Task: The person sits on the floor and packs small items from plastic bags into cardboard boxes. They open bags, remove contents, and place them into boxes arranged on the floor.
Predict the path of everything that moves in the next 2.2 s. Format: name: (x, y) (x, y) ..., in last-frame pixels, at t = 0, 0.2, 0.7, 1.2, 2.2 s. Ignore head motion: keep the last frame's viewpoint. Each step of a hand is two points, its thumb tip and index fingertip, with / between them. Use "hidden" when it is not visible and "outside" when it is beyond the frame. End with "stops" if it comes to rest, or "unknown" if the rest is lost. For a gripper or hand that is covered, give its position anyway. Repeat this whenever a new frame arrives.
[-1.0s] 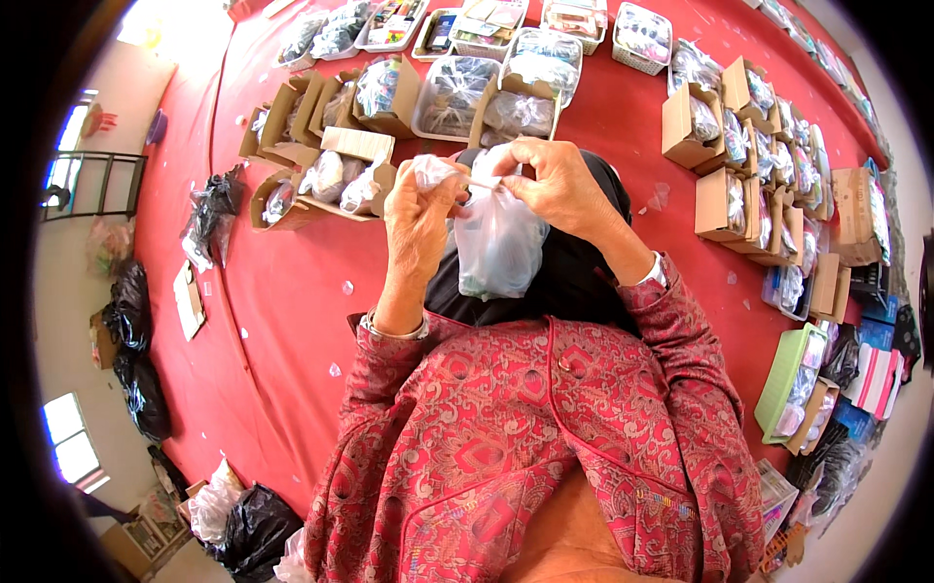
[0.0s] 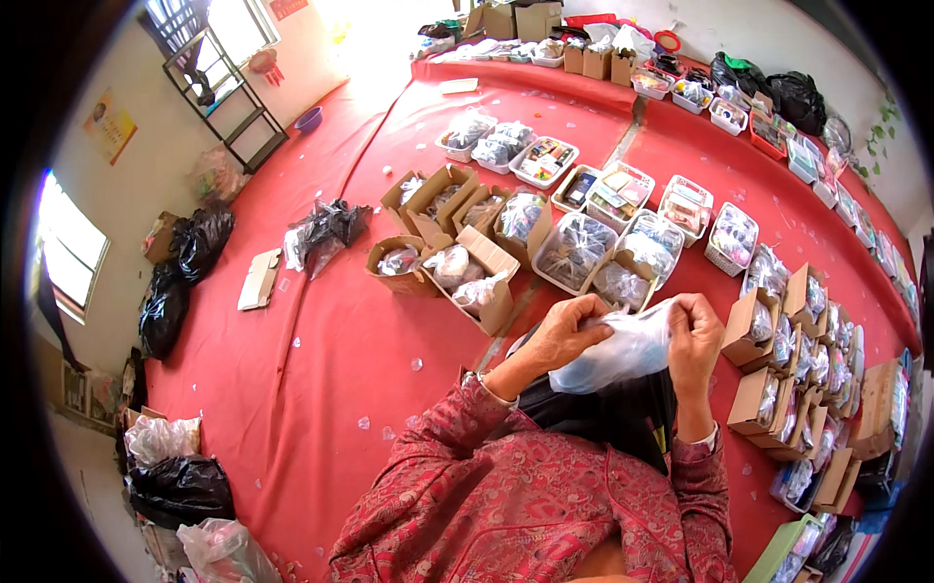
left hand: (608, 331)/(603, 325) (604, 323)/(597, 319) (590, 317)/(588, 314) (583, 350)/(577, 343) (574, 380)/(562, 371)
right hand: (674, 301)/(673, 309) (702, 301)/(698, 312) (624, 338)/(626, 326) (665, 352)/(670, 343) (636, 378)/(651, 339)

